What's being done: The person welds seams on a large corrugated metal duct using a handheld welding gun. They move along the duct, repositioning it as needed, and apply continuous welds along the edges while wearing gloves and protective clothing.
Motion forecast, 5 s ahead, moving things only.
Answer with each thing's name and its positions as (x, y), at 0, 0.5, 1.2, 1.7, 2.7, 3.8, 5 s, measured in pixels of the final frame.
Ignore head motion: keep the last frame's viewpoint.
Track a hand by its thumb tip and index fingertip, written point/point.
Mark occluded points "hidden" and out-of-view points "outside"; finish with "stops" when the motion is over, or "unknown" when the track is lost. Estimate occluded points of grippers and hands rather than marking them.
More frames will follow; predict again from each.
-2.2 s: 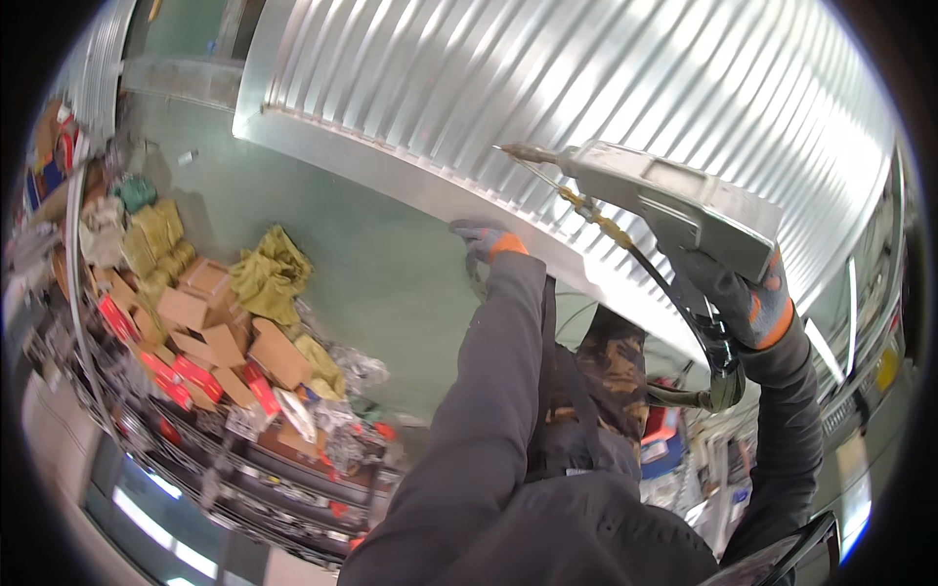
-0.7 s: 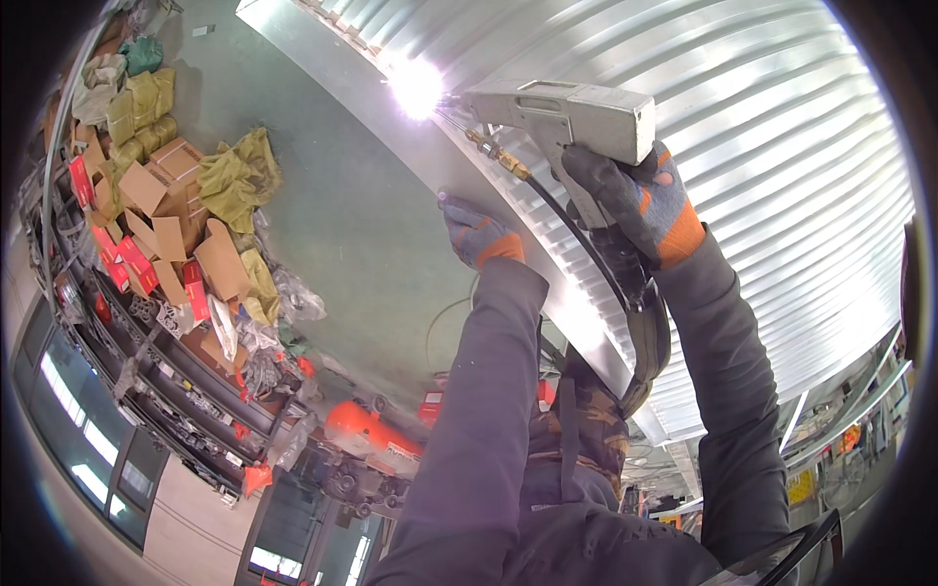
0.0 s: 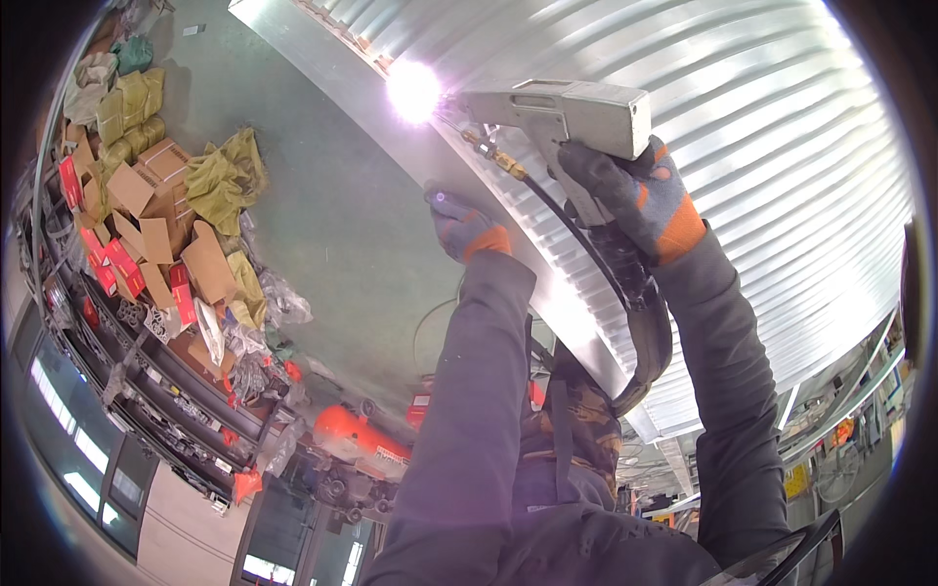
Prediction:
gray handheld laser welding gun: (557, 120) (574, 137) (565, 136) (573, 145) (598, 179) (596, 189) (612, 216)
left hand: (452, 205)/(450, 193) (449, 204)/(450, 198) (447, 202)/(447, 203) (444, 202)/(450, 197) (434, 194)/(441, 194) stops
right hand: (582, 161)/(567, 136) (602, 179)/(584, 151) (589, 183)/(576, 156) (594, 187)/(582, 163) (626, 222)/(606, 201) (614, 239)/(599, 213) (637, 265)/(618, 234)

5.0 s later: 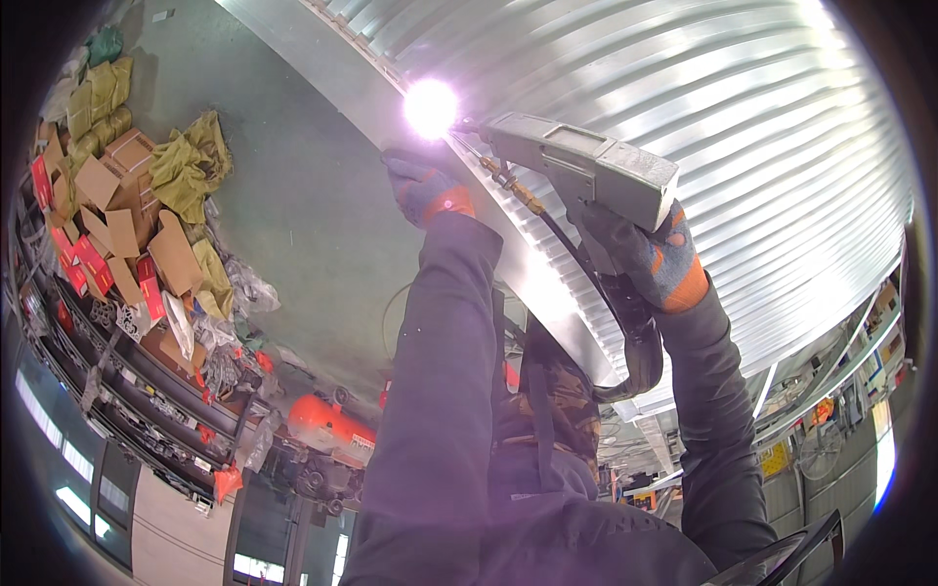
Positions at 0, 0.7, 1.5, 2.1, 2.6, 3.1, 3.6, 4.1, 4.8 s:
gray handheld laser welding gun: (583, 167) (587, 178) (602, 204) (601, 202) (602, 201) (601, 210) (620, 225) (617, 233) (612, 236)
right hand: (615, 218)/(590, 188) (603, 242)/(599, 192) (631, 266)/(614, 221) (624, 272)/(607, 220) (621, 282)/(608, 219) (624, 286)/(609, 227) (647, 287)/(631, 238) (637, 285)/(622, 248) (636, 286)/(624, 253)

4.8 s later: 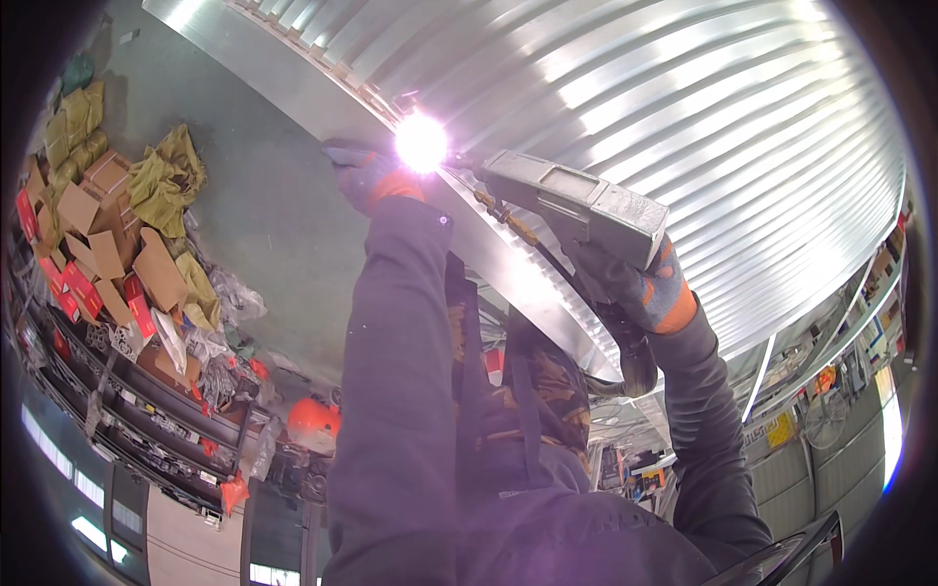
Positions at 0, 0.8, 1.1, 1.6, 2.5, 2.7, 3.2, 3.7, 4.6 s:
gray handheld laser welding gun: (575, 205) (600, 235) (592, 234) (590, 234) (587, 236) (591, 241) (608, 255) (602, 262) (605, 277)
left hand: (351, 152)/(356, 154) (361, 145)/(350, 144) (351, 151)/(345, 149) (344, 154)/(342, 155) (364, 158)/(348, 169) (390, 193)/(382, 190) (371, 171)/(354, 177) (372, 180)/(358, 180) (349, 171)/(329, 153)
right hand: (606, 259)/(591, 224) (617, 292)/(611, 244) (615, 290)/(605, 243) (619, 294)/(604, 244) (610, 295)/(603, 247) (616, 297)/(609, 250) (641, 307)/(621, 262) (637, 314)/(618, 273) (633, 326)/(616, 284)

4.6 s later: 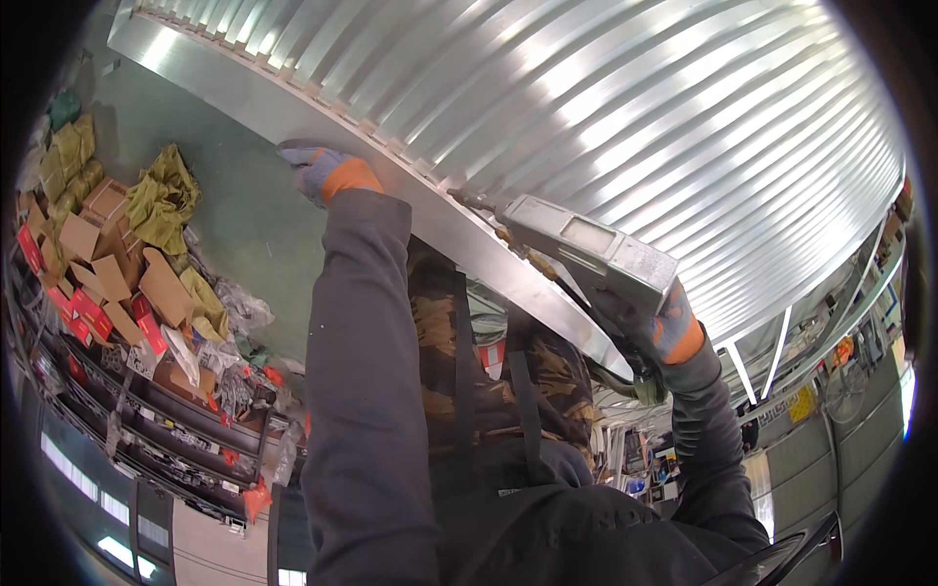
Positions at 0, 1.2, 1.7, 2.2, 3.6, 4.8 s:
gray handheld laser welding gun: (589, 253) (590, 261) (589, 261) (595, 269) (605, 280) (642, 317)
left hand: (326, 171)/(304, 155) (325, 165)/(297, 143) (328, 170)/(304, 146) (330, 182)/(312, 146) (342, 180)/(328, 176) (314, 153)/(287, 127)
right hand: (623, 306)/(604, 260) (652, 310)/(604, 270) (619, 314)/(604, 280) (623, 315)/(607, 284) (654, 329)/(625, 293) (672, 359)/(648, 326)

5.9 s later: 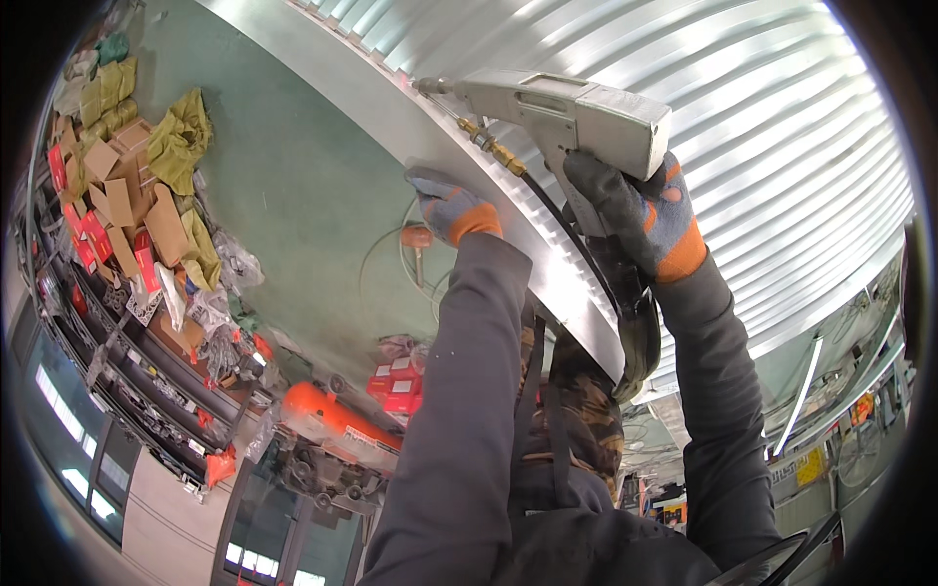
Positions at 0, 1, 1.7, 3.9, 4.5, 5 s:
gray handheld laser welding gun: (564, 120) (557, 120) (556, 123) (585, 150) (589, 155) (606, 167)
left hand: (433, 190)/(437, 176) (437, 193)/(445, 185) (439, 187)/(437, 177) (436, 185)/(443, 184) (453, 188)/(463, 188) (447, 184)/(459, 182)
right hand: (585, 175)/(570, 145) (580, 174)/(567, 141) (588, 174)/(577, 141) (611, 199)/(592, 175) (618, 204)/(594, 186) (637, 222)/(615, 187)

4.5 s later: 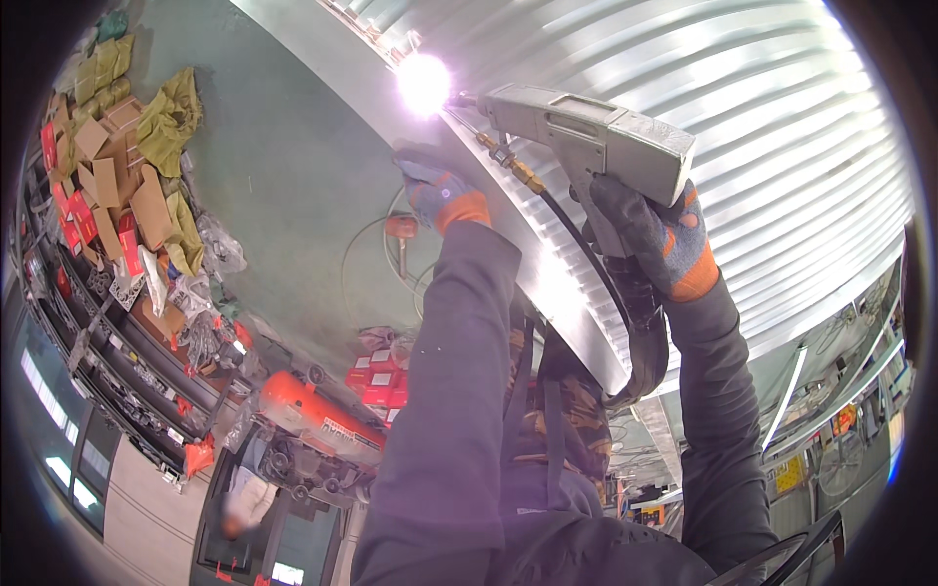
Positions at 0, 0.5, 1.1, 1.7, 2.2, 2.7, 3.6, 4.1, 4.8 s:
gray handheld laser welding gun: (589, 141) (606, 154) (600, 168) (614, 171) (609, 174) (612, 180) (630, 206) (626, 206) (630, 215)
left hand: (440, 176)/(450, 176) (434, 171)/(447, 170) (404, 173)/(403, 161) (419, 177)/(429, 164) (448, 201)/(443, 201) (464, 208)/(450, 196) (421, 156)/(423, 150) (460, 175)/(453, 173) (453, 199)/(451, 188)
right hand: (618, 193)/(591, 174) (637, 213)/(614, 177) (635, 227)/(617, 187) (633, 228)/(618, 192) (633, 227)/(606, 206) (639, 237)/(616, 212) (650, 259)/(632, 218) (643, 259)/(628, 222) (645, 264)/(630, 226)

